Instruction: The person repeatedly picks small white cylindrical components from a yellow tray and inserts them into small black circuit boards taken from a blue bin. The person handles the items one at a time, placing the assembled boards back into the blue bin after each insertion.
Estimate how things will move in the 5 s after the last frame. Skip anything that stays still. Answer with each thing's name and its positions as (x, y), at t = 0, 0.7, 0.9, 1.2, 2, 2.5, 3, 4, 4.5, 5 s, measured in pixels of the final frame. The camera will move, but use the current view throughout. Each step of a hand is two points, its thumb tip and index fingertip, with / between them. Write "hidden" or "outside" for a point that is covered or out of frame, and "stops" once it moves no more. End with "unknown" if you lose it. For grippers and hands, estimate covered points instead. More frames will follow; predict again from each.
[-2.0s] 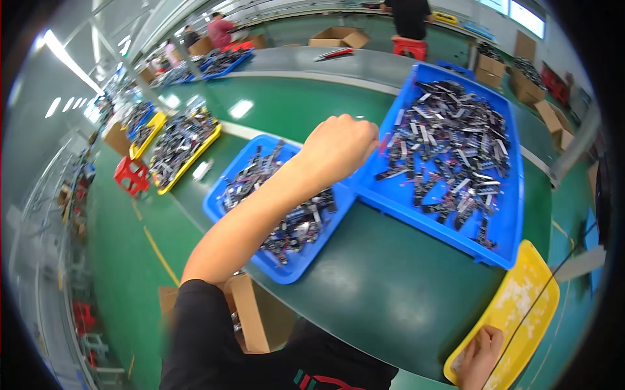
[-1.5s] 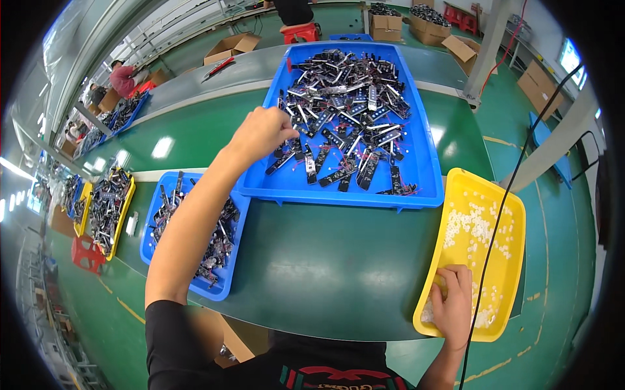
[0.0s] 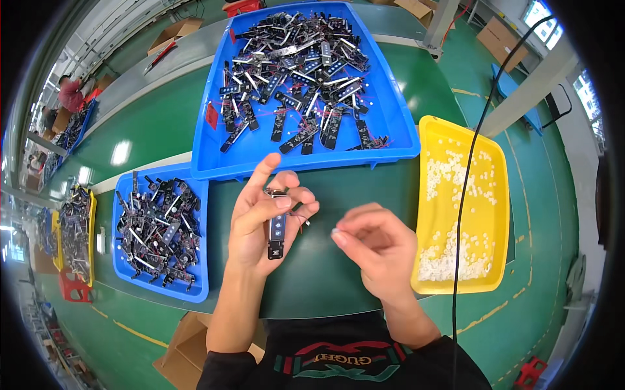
black circuit board with wires: (277, 226) (278, 226) (286, 230) (291, 230) (291, 239) (291, 240) (330, 237) (328, 264) (218, 245) hidden
small white cylindrical cap: (335, 232) (318, 232) (317, 227) (316, 228) (322, 231) hidden hidden hidden hidden hidden
left hand: (283, 201)/(281, 153) (285, 205)/(279, 179) (295, 211)/(286, 191) (299, 217)/(290, 210) (285, 215)/(283, 211) (297, 222)/(295, 206) (340, 236)/(339, 211) (304, 275)/(296, 245) (224, 249)/(210, 222) (118, 196)/(115, 194)
right hand: (344, 238)/(350, 227) (323, 237)/(323, 219) (323, 232)/(328, 214) (324, 230)/(326, 216) (326, 222)/(329, 214) (325, 227)/(329, 223) (359, 219)/(353, 217) (338, 250)/(339, 246) (357, 273)/(358, 248) (452, 233)/(460, 215)

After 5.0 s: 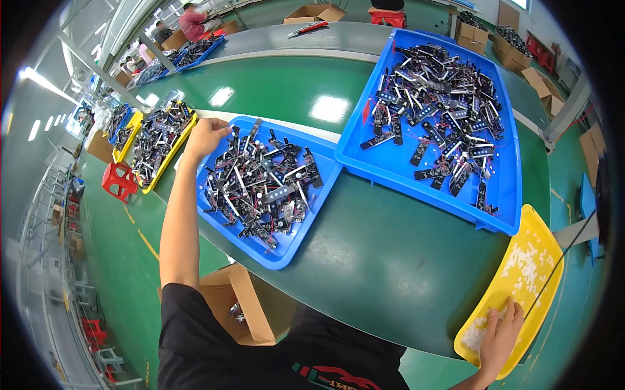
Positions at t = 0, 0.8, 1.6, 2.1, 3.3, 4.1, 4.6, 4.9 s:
black circuit board with wires: (377, 140) hidden hidden (424, 209) (391, 233) (382, 234) (378, 237) (375, 234)
left hand: (229, 130)/(225, 126) (408, 134)/(407, 129) (407, 149)/(413, 137) (402, 220)/(425, 207) (410, 256)/(412, 247) (412, 257)/(406, 251) (410, 254)/(403, 247) (408, 248)/(400, 241)
right hand: (499, 314)/(512, 302) (476, 321)/(485, 310) (480, 317)/(486, 310) (500, 313)/(503, 310) (423, 258)/(430, 244) (418, 264)/(424, 251) (416, 265)/(433, 257) (411, 266)/(429, 260)

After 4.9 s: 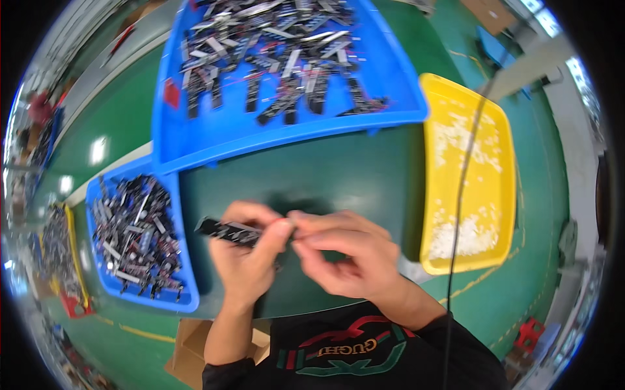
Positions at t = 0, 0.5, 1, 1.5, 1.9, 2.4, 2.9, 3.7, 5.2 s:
black circuit board with wires: (234, 233) (117, 273) hidden hidden hidden hidden hidden hidden hidden
black circuit board with wires: (253, 93) (253, 93) (253, 93) (253, 93) (250, 85) (207, 77) (290, 178) (309, 249) (193, 253)
small white cylindrical cap: hidden hidden hidden hidden hidden hidden (399, 212) (316, 214) (169, 227)
left hand: (285, 221)/(271, 220) (126, 261)/(133, 265) (96, 271)/(111, 278) (235, 117)/(229, 110) (254, 99)/(238, 72) (208, 95)/(200, 56) (298, 203)/(291, 147) (315, 229)/(324, 229) (175, 239)/(186, 239)
right hand: (302, 240)/(311, 230) (470, 193)/(470, 173) (452, 187)/(445, 159) (448, 182)/(446, 179) (446, 189)/(445, 185) (453, 187)/(455, 182) (405, 214)/(418, 205) (327, 219)/(331, 198) (445, 234)/(447, 203)

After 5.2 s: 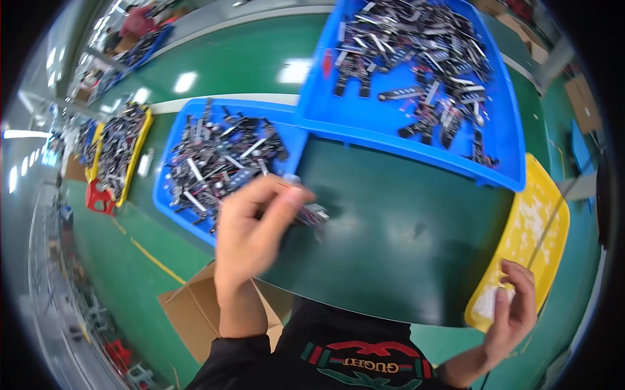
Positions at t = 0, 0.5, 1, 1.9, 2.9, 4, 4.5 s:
black circuit board with wires: (400, 94) (400, 94) (400, 94) (387, 191) (384, 216) (390, 233) (388, 228)
left hand: (295, 192)/(301, 197) (220, 133)/(218, 130) (373, 99)/(368, 87) (396, 177)/(399, 153) (406, 219)/(400, 186) (418, 243)/(403, 221) (415, 228)/(395, 206)
right hand: (498, 287)/(509, 263) (498, 275)/(509, 257) (495, 274)/(499, 271) (514, 274)/(518, 270) (430, 247)/(432, 235) (421, 251)/(438, 241) (420, 251)/(432, 243)

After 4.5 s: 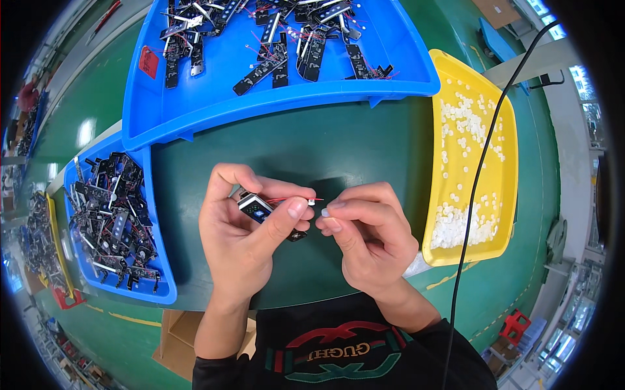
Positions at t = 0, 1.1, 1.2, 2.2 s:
black circuit board with wires: (264, 213) (250, 199) stops
small white cylindrical cap: (325, 213) (339, 273) (347, 278) hidden
left hand: (298, 199)/(258, 184) (285, 186)/(255, 176) (278, 180)/(249, 172) (241, 171)/(231, 155)
right hand: (323, 220)/(332, 206) (329, 207)/(336, 192) (331, 208)/(338, 194) (312, 235)/(314, 232)

